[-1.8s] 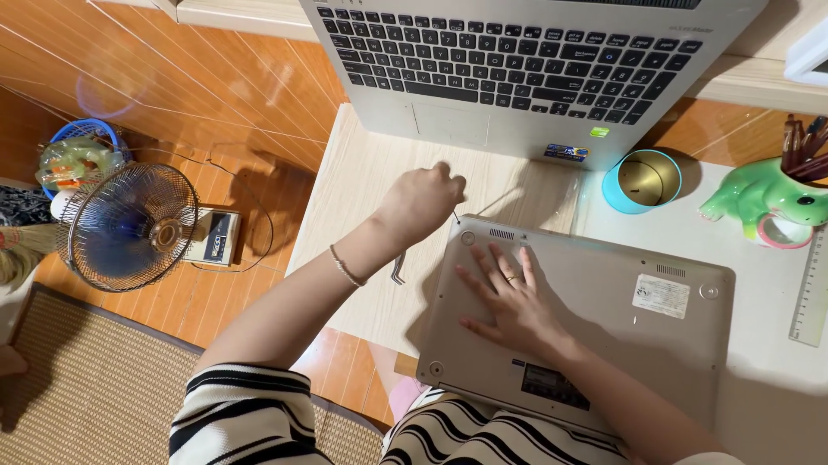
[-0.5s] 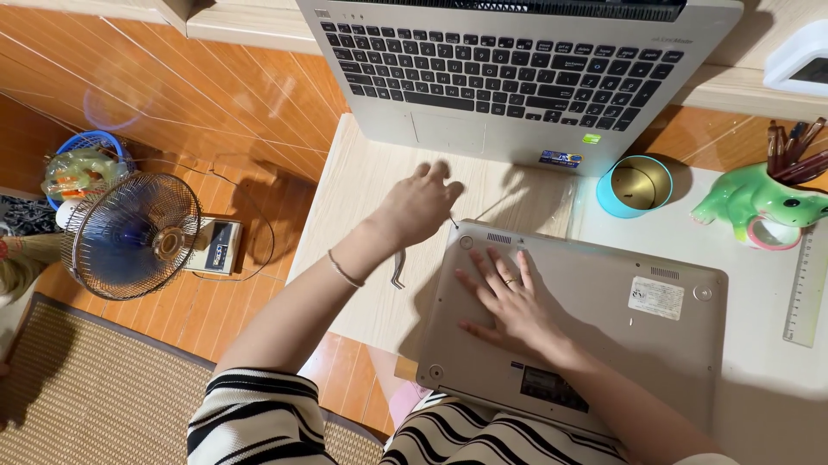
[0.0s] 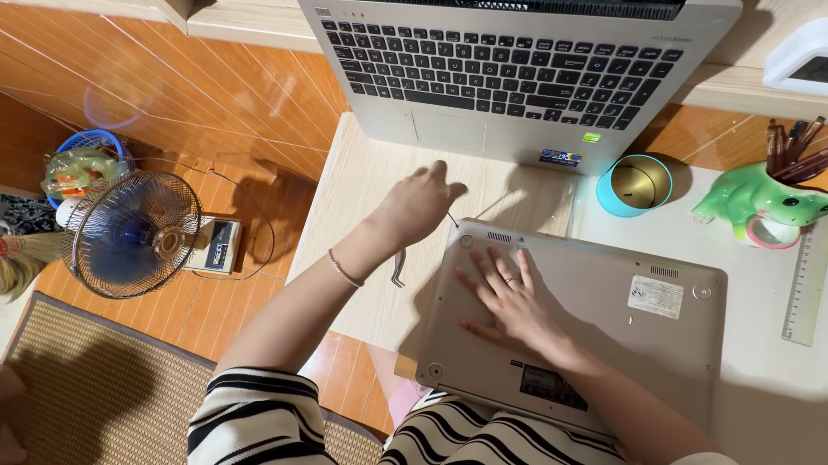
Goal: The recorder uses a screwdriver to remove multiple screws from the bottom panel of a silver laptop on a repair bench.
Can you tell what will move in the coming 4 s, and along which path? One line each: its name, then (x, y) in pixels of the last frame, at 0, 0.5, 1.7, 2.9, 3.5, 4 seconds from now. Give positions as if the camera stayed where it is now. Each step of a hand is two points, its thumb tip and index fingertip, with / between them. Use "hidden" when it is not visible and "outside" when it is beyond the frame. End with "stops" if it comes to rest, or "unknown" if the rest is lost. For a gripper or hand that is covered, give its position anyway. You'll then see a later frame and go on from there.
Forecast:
yellow and red handled screwdriver: (452, 218) (450, 214) (451, 220) (442, 209) (387, 244) (365, 265)
left hand: (448, 198)/(472, 190) (452, 192)/(436, 197) (454, 198)/(431, 199) (445, 193)/(413, 201) (367, 239)/(374, 244) (339, 263)/(356, 269)
right hand: (461, 321)/(460, 269) (460, 320)/(461, 267) (460, 319)/(460, 266) (462, 318)/(464, 266) (461, 229)/(459, 217) (458, 225)/(454, 222)

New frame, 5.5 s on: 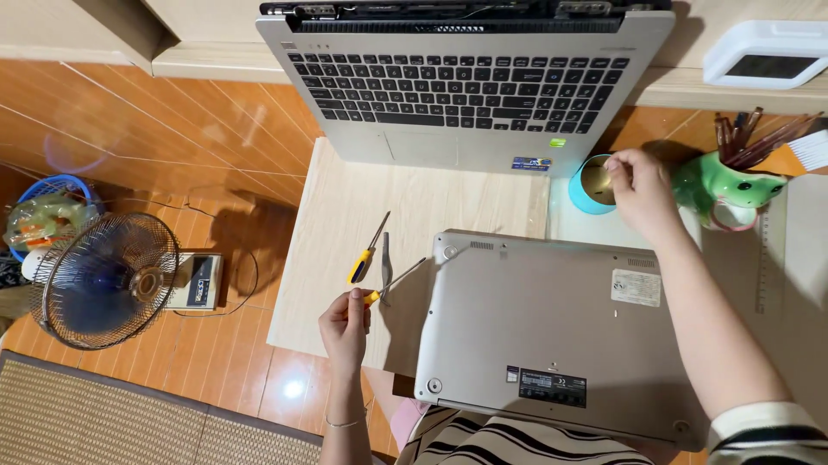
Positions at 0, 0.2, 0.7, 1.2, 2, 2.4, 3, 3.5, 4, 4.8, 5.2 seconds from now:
silver laptop with stickers on its bottom panel: (564, 336) (564, 336) (564, 336) (564, 336) (555, 324) (568, 329) (557, 330) (544, 340) (556, 341) stops
yellow and red handled screwdriver: (382, 292) (381, 291) (381, 291) (379, 277) (410, 305) (451, 305) (439, 283) (424, 291) (418, 270) (605, 257) (608, 258)
left hand: (356, 290)/(373, 294) (356, 291)/(372, 294) (356, 289)/(374, 294) (373, 280)/(372, 278) (402, 315)/(402, 304) (440, 315)/(443, 299) (436, 294)/(432, 286) (422, 301)/(418, 290) (413, 279)/(407, 264) (570, 256)/(574, 252) (575, 256)/(578, 252)
right hand: (610, 165)/(611, 167) (622, 155)/(626, 157) (621, 166)/(618, 168) (552, 229)/(548, 225) (496, 370)/(487, 344) (557, 346)/(559, 315) (674, 300)/(695, 278) (676, 287)/(667, 284) (658, 286)/(657, 264) (643, 279)/(641, 262) (643, 277)/(639, 262)

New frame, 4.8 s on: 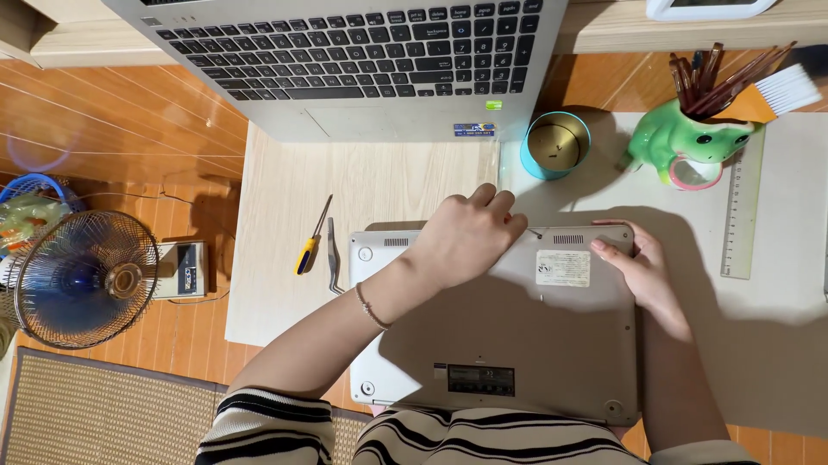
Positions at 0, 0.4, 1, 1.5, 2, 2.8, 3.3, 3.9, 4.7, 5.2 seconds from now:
left hand: (495, 233)/(499, 228) (500, 233)/(504, 228) (552, 230)/(548, 234) (543, 217)/(558, 201) (549, 220)/(562, 207) (566, 221)/(577, 212) (553, 210)/(553, 212) (553, 220)/(555, 221) (547, 218)/(554, 215) (566, 216)/(559, 217)
right hand: (597, 246)/(596, 227) (597, 244)/(595, 227) (595, 243)/(592, 229) (590, 236)/(598, 215) (570, 242)/(601, 212) (563, 269)/(591, 219) (604, 244)/(613, 213) (610, 234)/(610, 217) stops

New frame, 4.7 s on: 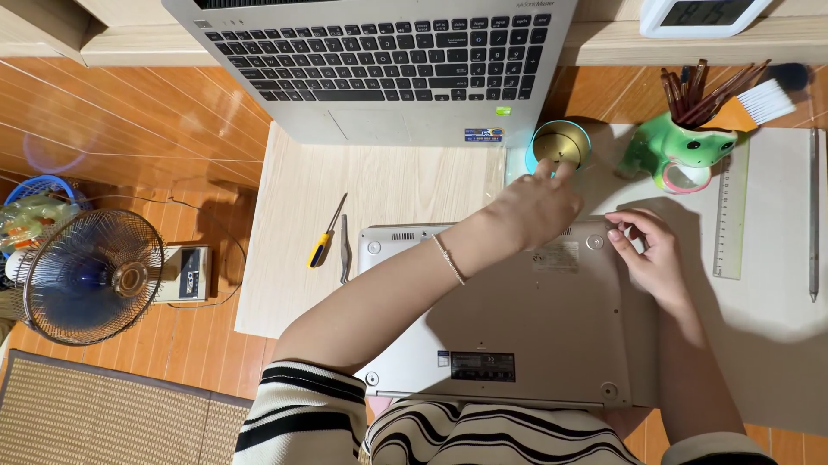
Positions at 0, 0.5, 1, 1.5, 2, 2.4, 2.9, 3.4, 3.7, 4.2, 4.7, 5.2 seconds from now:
yellow and red handled screwdriver: hidden hidden hidden hidden hidden hidden hidden hidden hidden (533, 226) (462, 217) (411, 267)
left hand: (551, 215)/(558, 212) (569, 213)/(563, 215) (567, 210)/(559, 211) (556, 200)/(553, 206) (547, 205)/(542, 213) (561, 213)/(555, 218) (561, 213)/(558, 220) (555, 214)/(554, 219) (553, 211)/(551, 213) (541, 200)/(528, 205) (458, 195)/(441, 217) (395, 251)/(408, 271)
right hand: (609, 233)/(610, 217) (610, 230)/(612, 215) (616, 228)/(616, 213) (615, 226)/(616, 211) (613, 229)/(614, 215) (613, 229)/(614, 215) (610, 230)/(613, 217) (612, 232)/(613, 218) (611, 233)/(612, 218) (610, 232)/(611, 218) (588, 228)/(589, 216) (545, 240)/(536, 232)

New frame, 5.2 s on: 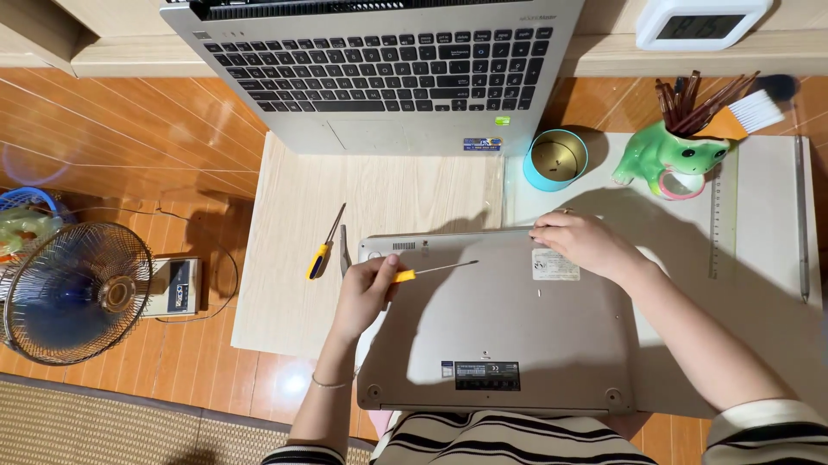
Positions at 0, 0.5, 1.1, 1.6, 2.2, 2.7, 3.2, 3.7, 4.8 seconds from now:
yellow and red handled screwdriver: (413, 274) (299, 289) (336, 265) (427, 204) (432, 209) (432, 209) (471, 197) (538, 222) (542, 224)
left hand: (395, 258)/(409, 278) (288, 284)/(316, 287) (335, 271)/(344, 263) (423, 209)/(420, 198) (327, 249)/(324, 246) (408, 232)/(407, 221) (458, 199)/(461, 191) (509, 219)/(511, 218) (519, 220)/(519, 218)
right hand: (542, 244)/(532, 236) (545, 241)/(536, 233) (543, 241)/(536, 231) (534, 238)/(534, 226) (532, 231)/(535, 227) (550, 227)/(550, 215) (603, 230)/(604, 214) (596, 234)/(597, 221) (594, 233)/(596, 220)

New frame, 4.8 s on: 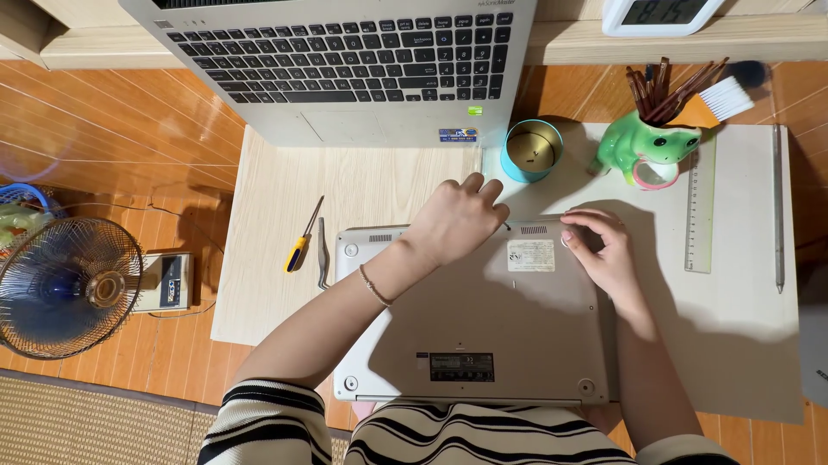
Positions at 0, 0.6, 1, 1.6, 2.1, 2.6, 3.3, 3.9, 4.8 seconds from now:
yellow and red handled screwdriver: (505, 225) hidden hidden hidden hidden hidden (397, 246) (375, 258) (393, 260)
left hand: (483, 220)/(483, 218) (504, 230)/(500, 229) (525, 209)/(523, 212) (518, 213)/(524, 211) (524, 207)/(516, 210) (508, 211)/(507, 208) (381, 234)/(389, 239) (356, 245)/(373, 255) (375, 247)/(391, 257)
right hand: (564, 233)/(566, 220) (562, 233)/(565, 218) (562, 233)/(565, 218) (563, 234)/(566, 220) (564, 235)/(567, 220) (565, 234)/(567, 220) (518, 232)/(507, 223) (525, 233)/(514, 221) (506, 228)/(511, 227)

